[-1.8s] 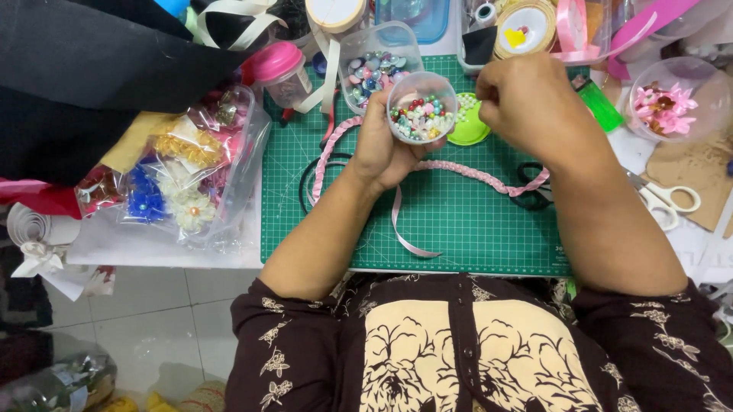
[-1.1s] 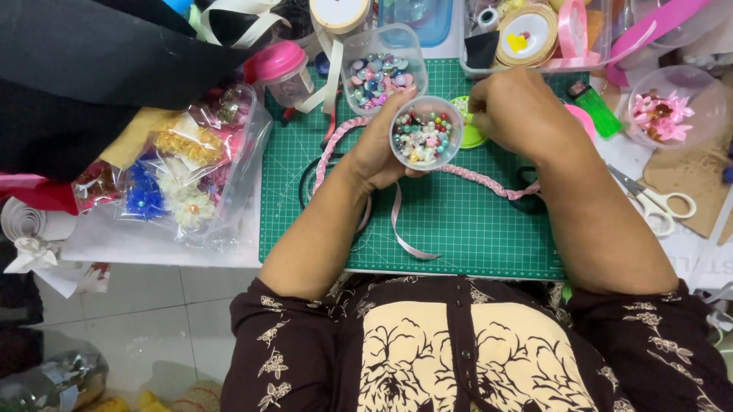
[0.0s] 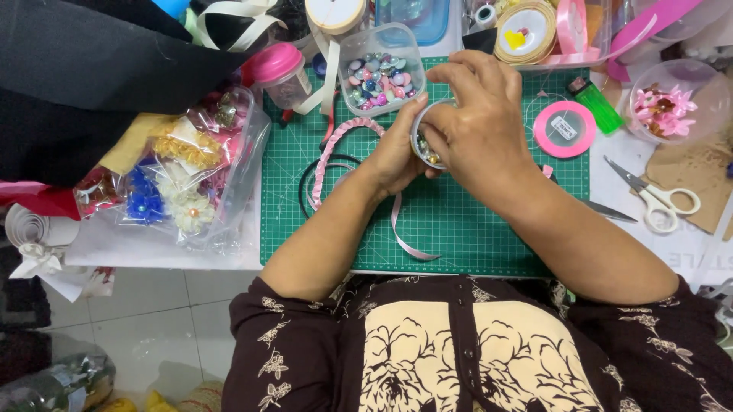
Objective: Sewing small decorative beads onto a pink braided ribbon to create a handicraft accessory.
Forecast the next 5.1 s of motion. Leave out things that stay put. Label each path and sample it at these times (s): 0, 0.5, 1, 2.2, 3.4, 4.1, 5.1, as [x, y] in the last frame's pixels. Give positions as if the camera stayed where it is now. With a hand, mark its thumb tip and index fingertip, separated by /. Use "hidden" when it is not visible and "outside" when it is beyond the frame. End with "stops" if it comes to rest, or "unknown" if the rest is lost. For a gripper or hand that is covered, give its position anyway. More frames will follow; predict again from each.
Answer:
round clear cup of colorful beads: [426, 137] [424, 131] [426, 136] [435, 126] [444, 141] [443, 139] [445, 126]
left hand: [429, 92]/[449, 136] [421, 89]/[437, 129] [422, 90]/[443, 133] [415, 85]/[454, 121] [436, 101]/[468, 135] [433, 98]/[467, 130] [426, 107]/[459, 98]
right hand: [422, 114]/[433, 121] [421, 113]/[425, 119] [416, 109]/[428, 116] [499, 59]/[488, 47] [470, 148]/[479, 157] [459, 135]/[461, 136] [472, 111]/[480, 124]

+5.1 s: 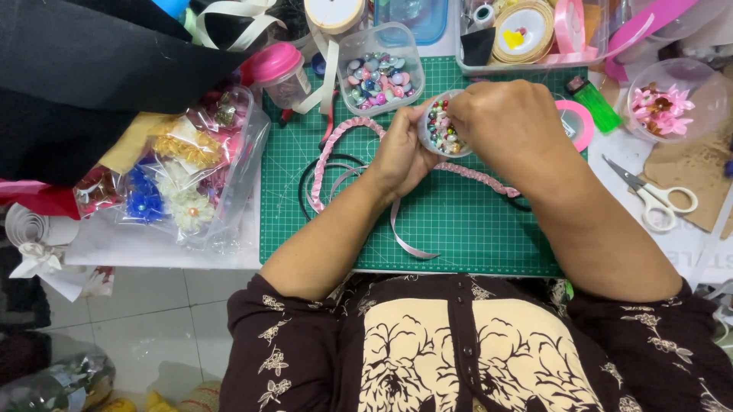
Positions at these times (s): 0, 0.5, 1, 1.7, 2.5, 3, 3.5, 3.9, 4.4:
round clear cup of colorful beads: [442, 126] [446, 118] [439, 116] [438, 126] [435, 130] [427, 107] [416, 100] [436, 115] [436, 122]
left hand: [424, 108]/[456, 99] [412, 101]/[454, 94] [412, 100]/[450, 89] [420, 103]/[454, 99] [422, 106]/[453, 92] [389, 80]/[449, 77] [381, 81]/[441, 73] [409, 90]/[456, 88] [415, 96]/[459, 99]
right hand: [469, 111]/[477, 124] [474, 75]/[477, 77] [459, 128]/[461, 133] [467, 111]/[458, 114] [446, 113]/[449, 121] [518, 32]/[525, 39] [515, 37]/[506, 48] [451, 108]/[447, 106] [452, 117]/[453, 120]

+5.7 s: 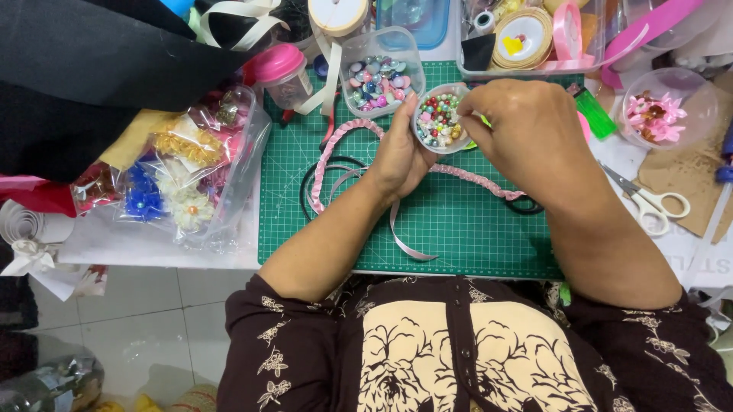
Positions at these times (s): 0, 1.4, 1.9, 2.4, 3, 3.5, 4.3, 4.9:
round clear cup of colorful beads: [442, 119] [418, 95] [415, 5] outside [433, 11] stops
pink braided ribbon: [436, 168] [436, 168] [436, 168] [436, 168] [436, 168] [436, 168] [436, 168] [417, 164]
left hand: [410, 93]/[452, 97] [388, 71]/[433, 71] outside/[409, 8] [410, 2]/outside [426, 25]/[415, 5] [427, 40]/[419, 23] [355, 180]/[373, 168] [401, 193]/[407, 177]
right hand: [469, 118]/[464, 114] [497, 67]/[499, 74] [484, 67]/[490, 91] [470, 124]/[467, 124] [466, 116]/[466, 121] [470, 117]/[465, 121] [472, 161]/[469, 153] [466, 182]/[475, 188]

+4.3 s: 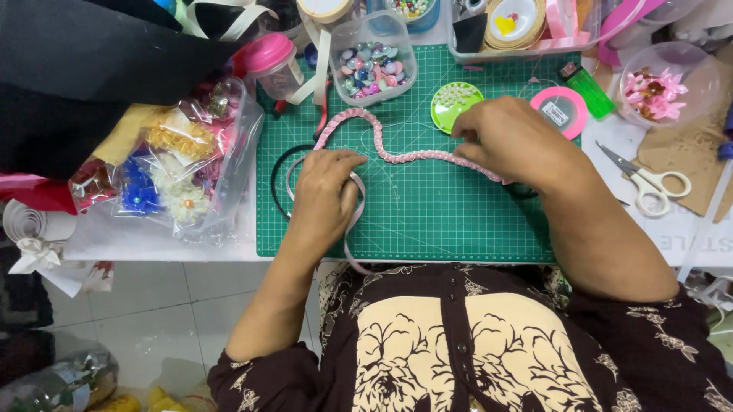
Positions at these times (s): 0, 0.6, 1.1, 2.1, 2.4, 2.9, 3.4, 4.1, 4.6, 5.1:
pink braided ribbon: [395, 158] [400, 158] [401, 169] [358, 198] [353, 195] [367, 191] [384, 185] [384, 150] [383, 159] [361, 161]
sewing needle with thread: hidden hidden hidden [501, 122] [506, 135] [495, 125] [496, 135] [634, 47] [555, 72] [495, 90]
left hand: [348, 175]/[366, 162] [395, 186]/[402, 170] [389, 153]/[399, 132] [346, 159]/[361, 158] [333, 159]/[350, 157] [359, 164]/[367, 146] [375, 152]/[383, 127] [393, 149]/[341, 81] [385, 156]/[369, 116] [357, 150]/[357, 130]
right hand: [466, 151]/[463, 143] [460, 173]/[469, 179] [456, 216]/[447, 211] [515, 122]/[511, 119] [517, 137]/[514, 138] [501, 120]/[504, 123] [499, 122]/[511, 130] [669, 21]/[661, 17] unknown

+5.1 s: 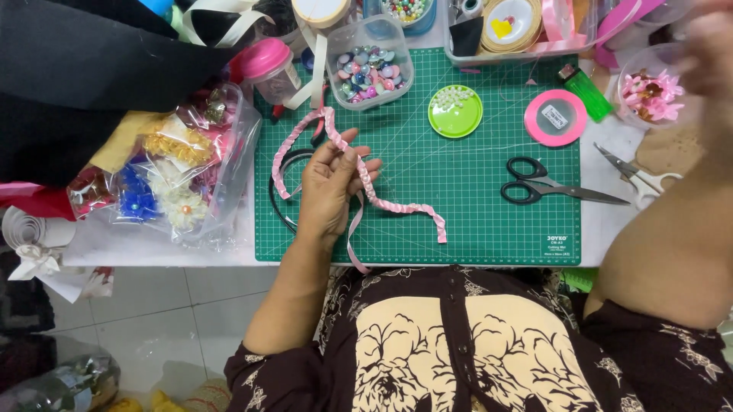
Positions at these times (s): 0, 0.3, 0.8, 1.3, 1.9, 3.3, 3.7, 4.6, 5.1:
pink braided ribbon: [359, 164] [357, 170] [366, 155] [376, 136] [376, 134] [382, 81] stops
sewing needle with thread: [491, 91] [462, 100] [451, 104] [447, 103] [449, 105] [452, 110] [470, 107] [459, 97] [457, 97]
left hand: [354, 152]/[354, 133] [362, 174]/[365, 157] [372, 161]/[374, 142] [377, 141]/[377, 119] [376, 138]/[376, 118] [385, 84]/[386, 66] [386, 88]/[386, 70] [391, 91]/[397, 79] [392, 91]/[396, 78]
right hand: [628, 47]/[616, 35] [480, 99]/[468, 94] [460, 102]/[453, 99] [456, 104]/[451, 102] [457, 107]/[453, 106] [465, 110]/[458, 110] [483, 109]/[476, 109] [467, 96]/[467, 94] [465, 96]/[467, 96]

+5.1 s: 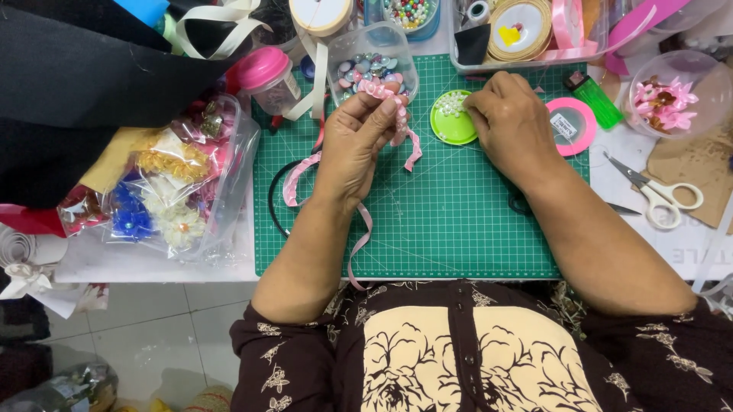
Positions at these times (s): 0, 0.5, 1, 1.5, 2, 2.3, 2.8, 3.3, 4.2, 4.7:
pink braided ribbon: [389, 95] [390, 95] [391, 97] [394, 99] [421, 115] [421, 115] [423, 118] stops
sewing needle with thread: [462, 104] [452, 107] [456, 103] [459, 99] [449, 128] stops
left hand: [396, 102]/[399, 88] [396, 102]/[400, 88] [396, 102]/[399, 88] [397, 104]/[399, 85] [431, 126]/[425, 97] [432, 126]/[424, 98] [431, 127]/[424, 100] [434, 129]/[427, 104] [441, 133]/[433, 108] [443, 132]/[433, 108]
right hand: [469, 104]/[472, 104] [472, 105]/[459, 103] [465, 102]/[463, 111] [474, 98]/[467, 102] [456, 131]/[449, 122] stops

